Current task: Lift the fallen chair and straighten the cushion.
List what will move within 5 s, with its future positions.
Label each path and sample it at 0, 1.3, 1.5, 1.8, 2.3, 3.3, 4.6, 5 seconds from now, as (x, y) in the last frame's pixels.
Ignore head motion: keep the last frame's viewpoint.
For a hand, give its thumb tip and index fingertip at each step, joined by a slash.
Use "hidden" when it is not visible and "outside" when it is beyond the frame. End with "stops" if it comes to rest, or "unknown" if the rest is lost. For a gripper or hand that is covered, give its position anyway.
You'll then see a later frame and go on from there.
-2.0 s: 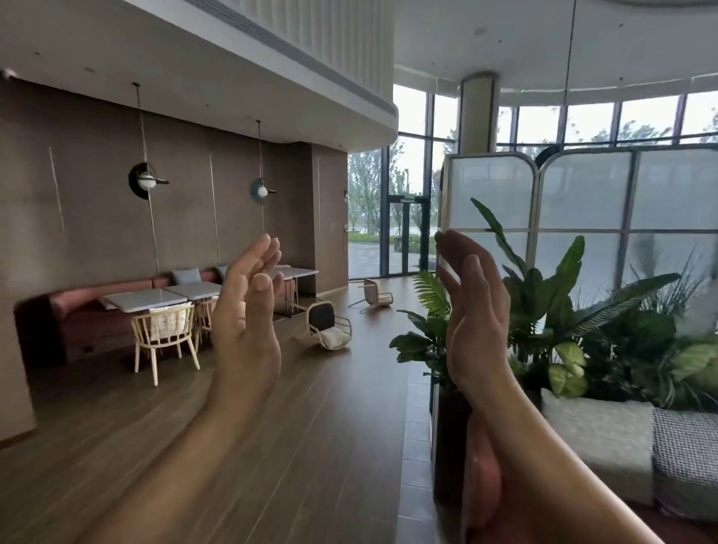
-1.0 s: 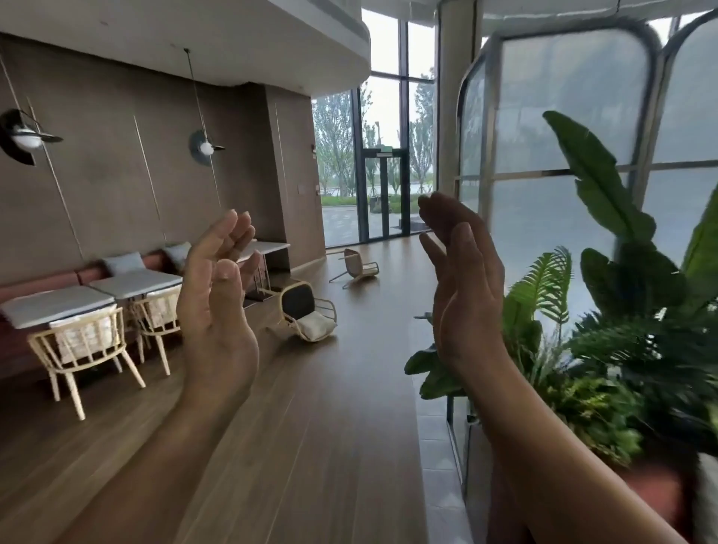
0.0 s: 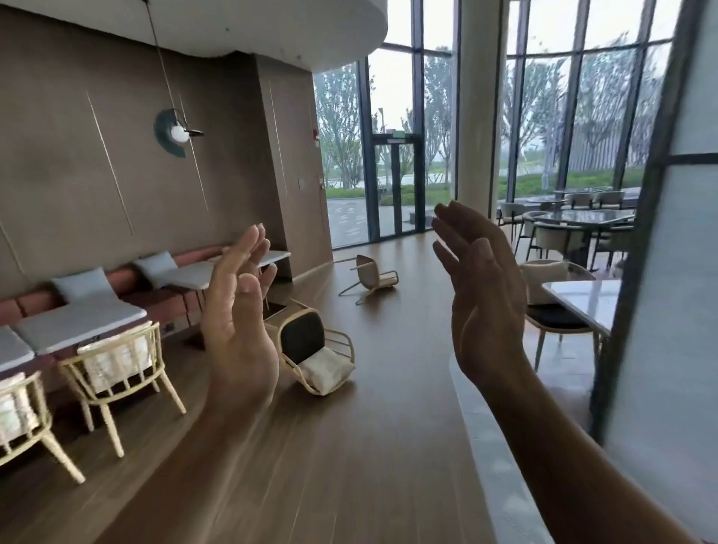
wooden armchair with dark seat and tied-on cushion: (304, 339) (304, 339) (304, 339) (304, 339) (304, 339) (303, 352) (286, 290) (276, 281)
left hand: (244, 267)/(256, 224) (295, 214)/(294, 211) (299, 220)/(297, 218) (304, 234)/(300, 233) (303, 281)/(300, 280) (319, 382)/(313, 396) (290, 311)/(279, 318) (295, 300)/(281, 297)
right hand: (477, 230)/(450, 197) (329, 208)/(326, 204) (330, 214)/(328, 209) (327, 227)/(327, 225) (322, 267)/(322, 266) (345, 363)/(350, 364) (317, 297)/(323, 295) (296, 287)/(296, 285)

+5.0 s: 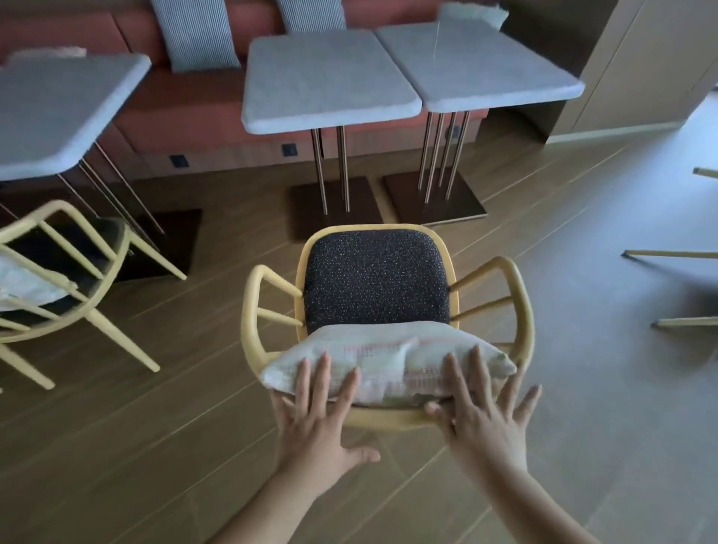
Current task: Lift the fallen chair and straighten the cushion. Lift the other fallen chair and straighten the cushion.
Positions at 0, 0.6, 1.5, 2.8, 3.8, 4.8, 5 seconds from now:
wooden armchair with dark seat and tied-on cushion: (376, 283) (374, 255) (353, 275) stops
left hand: (379, 457)/(348, 375) (368, 326)/(355, 273) outside unknown
right hand: (432, 399)/(455, 353) (411, 305)/(431, 276) outside unknown

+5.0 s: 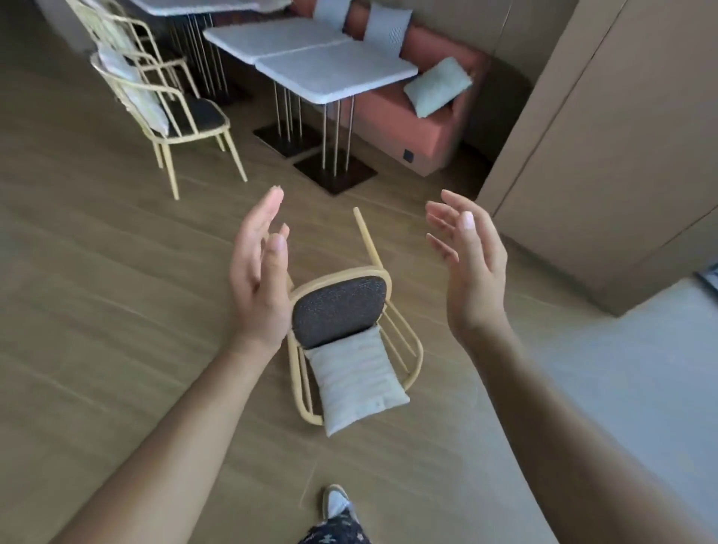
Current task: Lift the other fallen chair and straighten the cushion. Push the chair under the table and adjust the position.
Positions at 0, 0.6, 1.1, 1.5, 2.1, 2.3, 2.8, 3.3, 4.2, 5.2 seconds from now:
wooden armchair with dark seat and tied-on cushion: (339, 311) (339, 311) (339, 311) (336, 317) (336, 313) (335, 297) (331, 241) (326, 213) (308, 182) (311, 146)
left hand: (277, 228)/(273, 193) (342, 263)/(338, 247) (350, 371)/(336, 363) (335, 435)/(326, 400) (335, 429)/(329, 389) (334, 428)/(326, 379) (317, 341)/(313, 296) (320, 273)/(313, 242) (314, 211)/(302, 200) (286, 159)/(262, 146)
right hand: (464, 210)/(440, 192) (424, 244)/(412, 241) (385, 348)/(386, 348) (392, 401)/(389, 369) (396, 399)/(388, 367) (399, 390)/(390, 357) (392, 298)/(388, 283) (352, 254)/(348, 234) (330, 215)/(333, 196) (344, 134)/(352, 130)

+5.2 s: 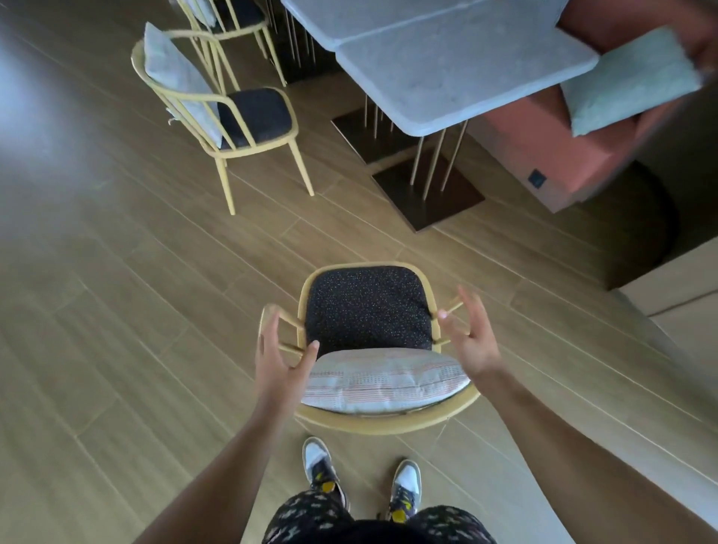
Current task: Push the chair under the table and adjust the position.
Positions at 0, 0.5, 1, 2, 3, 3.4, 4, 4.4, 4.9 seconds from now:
wooden armchair with dark seat and tied-on cushion: (368, 310) (365, 297) (359, 286) (287, 220) (270, 164) (283, 174) (310, 170) (344, 163) (363, 156)
left hand: (314, 343)/(276, 309) (300, 362)/(255, 338) (250, 340)/(251, 323) (195, 199)/(200, 185) (189, 126)/(209, 108) (183, 174)/(208, 151) (216, 146)/(237, 138) (253, 132)/(275, 127) (272, 136)/(299, 113)
right hand: (436, 309)/(457, 284) (437, 350)/(480, 321) (448, 354)/(467, 306) (307, 276)/(335, 250) (211, 158)/(244, 162) (188, 198)/(210, 171) (214, 183)/(234, 162) (256, 169)/(271, 150) (275, 140)/(296, 116)

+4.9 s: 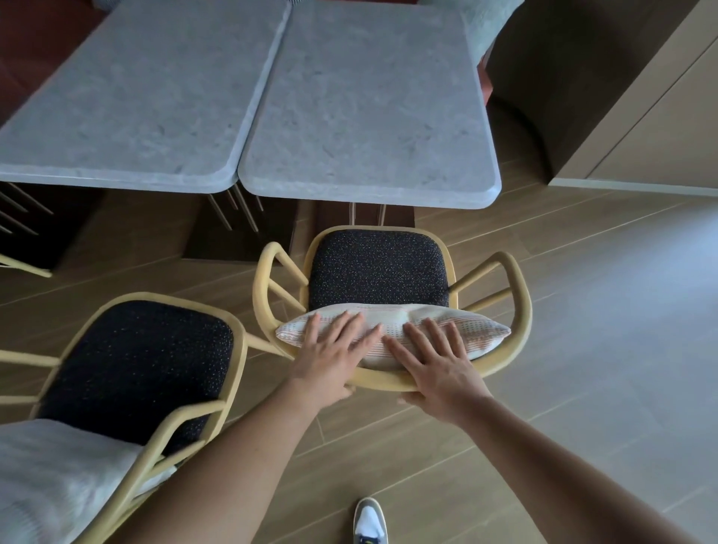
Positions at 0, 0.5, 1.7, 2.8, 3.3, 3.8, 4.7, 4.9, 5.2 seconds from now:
wooden armchair with dark seat and tied-on cushion: (137, 368) (137, 368) (136, 373) (156, 290) (157, 252) stops
left hand: (358, 388)/(378, 318) (192, 357)/(184, 295) outside outside outside outside (236, 297)/(217, 243) (268, 308)/(245, 256) (290, 329)/(233, 315)
right hand: (393, 390)/(387, 328) (334, 343)/(353, 295) outside (27, 412)/(18, 353) (51, 339)/(43, 280) outside/(6, 235) (365, 274)/(414, 257) (383, 298)/(423, 278) (452, 331)/(506, 324)

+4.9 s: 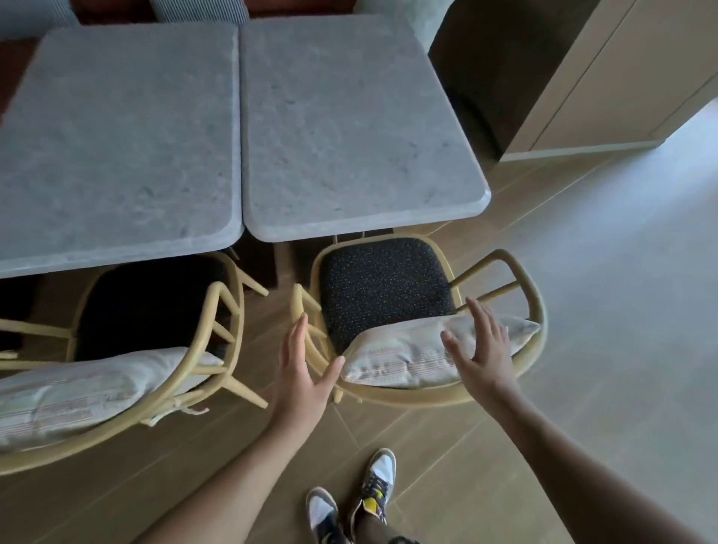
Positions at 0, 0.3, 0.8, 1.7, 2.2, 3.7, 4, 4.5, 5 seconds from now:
wooden armchair with dark seat and tied-on cushion: (151, 311) (151, 311) (151, 311) (151, 311) (151, 311) (151, 311) (153, 308) (167, 306) (177, 309)
wooden armchair with dark seat and tied-on cushion: (385, 285) (385, 285) (386, 284) (353, 300) (359, 281) (350, 284) stops
left hand: (339, 359)/(302, 316) (355, 370)/(290, 368) (366, 361)/(337, 365) (314, 412)/(285, 395) (319, 373)/(287, 360) outside outside outside outside
right hand: (444, 330)/(465, 300) (493, 337)/(533, 320) (503, 326)/(527, 326) (465, 365)/(483, 349) (467, 340)/(484, 326) (91, 369)/(144, 325) (92, 392)/(157, 350) (123, 400)/(150, 401) (149, 397)/(173, 397)

